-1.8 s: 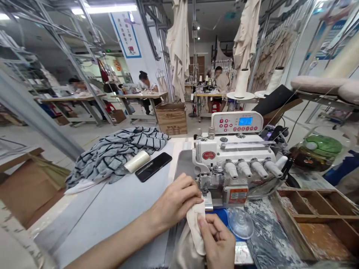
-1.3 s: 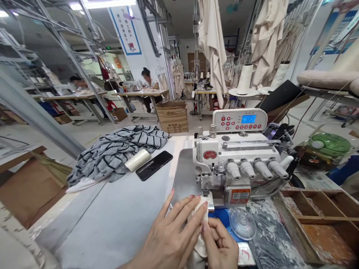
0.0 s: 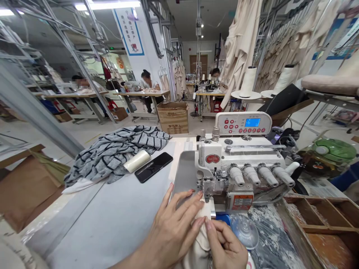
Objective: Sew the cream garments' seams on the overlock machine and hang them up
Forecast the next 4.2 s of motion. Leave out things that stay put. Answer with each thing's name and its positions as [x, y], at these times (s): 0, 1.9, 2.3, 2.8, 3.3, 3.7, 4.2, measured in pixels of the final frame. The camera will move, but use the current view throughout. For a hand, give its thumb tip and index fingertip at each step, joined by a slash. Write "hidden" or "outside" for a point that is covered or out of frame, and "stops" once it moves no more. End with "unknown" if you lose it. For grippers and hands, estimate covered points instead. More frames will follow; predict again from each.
cream garment: [199, 245] outside outside outside outside hidden hidden
black thread snips: hidden [338, 231] [198, 222] outside outside outside hidden
left hand: [198, 215]/[205, 205] [180, 199]/[170, 196] [174, 219]/[171, 194] [156, 250]/[160, 226] outside outside outside
right hand: [205, 225]/[201, 226] [346, 212]/[336, 199] [196, 230]/[200, 221] [186, 250]/[203, 229] outside outside outside

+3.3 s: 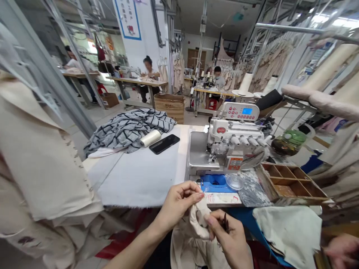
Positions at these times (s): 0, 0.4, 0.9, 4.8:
cream garment: [194, 241] [206, 255] [213, 259] [164, 167]
black thread snips: [225, 223] [228, 215] [237, 214] hidden
left hand: [209, 196]/[200, 198] [210, 209]/[201, 210] [205, 226]/[216, 228] [159, 161]/[157, 163]
right hand: [210, 215]/[207, 230] [211, 209]/[208, 220] [223, 200]/[223, 215] [166, 180]/[162, 170]

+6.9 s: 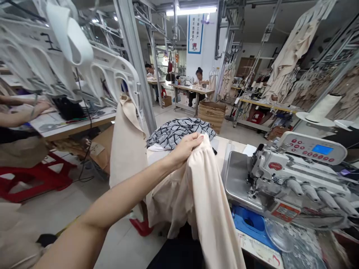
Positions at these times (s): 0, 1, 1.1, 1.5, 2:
cream garment: [194, 198] [214, 253] [208, 239] [211, 222] [203, 197]
left hand: [210, 137]/[202, 144] [197, 209]/[202, 211] [202, 198]/[207, 199] [215, 195]/[211, 202] [211, 153]/[213, 153]

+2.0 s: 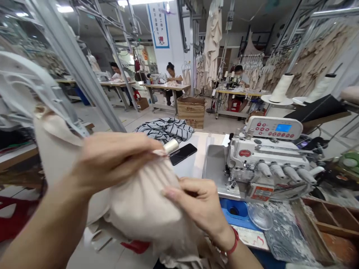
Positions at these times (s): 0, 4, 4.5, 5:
cream garment: [154, 213] hidden [221, 191] [212, 200]

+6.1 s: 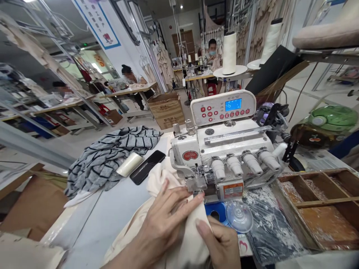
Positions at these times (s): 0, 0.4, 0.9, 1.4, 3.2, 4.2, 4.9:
cream garment: [163, 228] [161, 237] [158, 237] [155, 232] [161, 209] [137, 218] hidden
left hand: [179, 208]/[199, 199] [135, 214]/[138, 207] [183, 185]/[185, 185] outside [150, 173]/[157, 167] [181, 174]/[186, 174] unknown

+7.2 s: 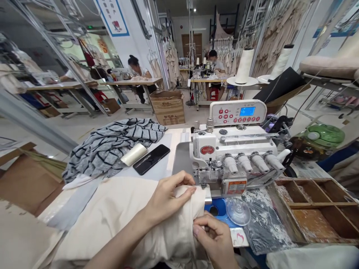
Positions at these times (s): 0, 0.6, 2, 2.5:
cream garment: [135, 224] [137, 221] [139, 222] [136, 216]
left hand: [191, 187]/[191, 186] [190, 187]/[191, 191] [132, 205]/[133, 203] outside
right hand: [194, 224]/[191, 229] [194, 234]/[197, 255] unknown

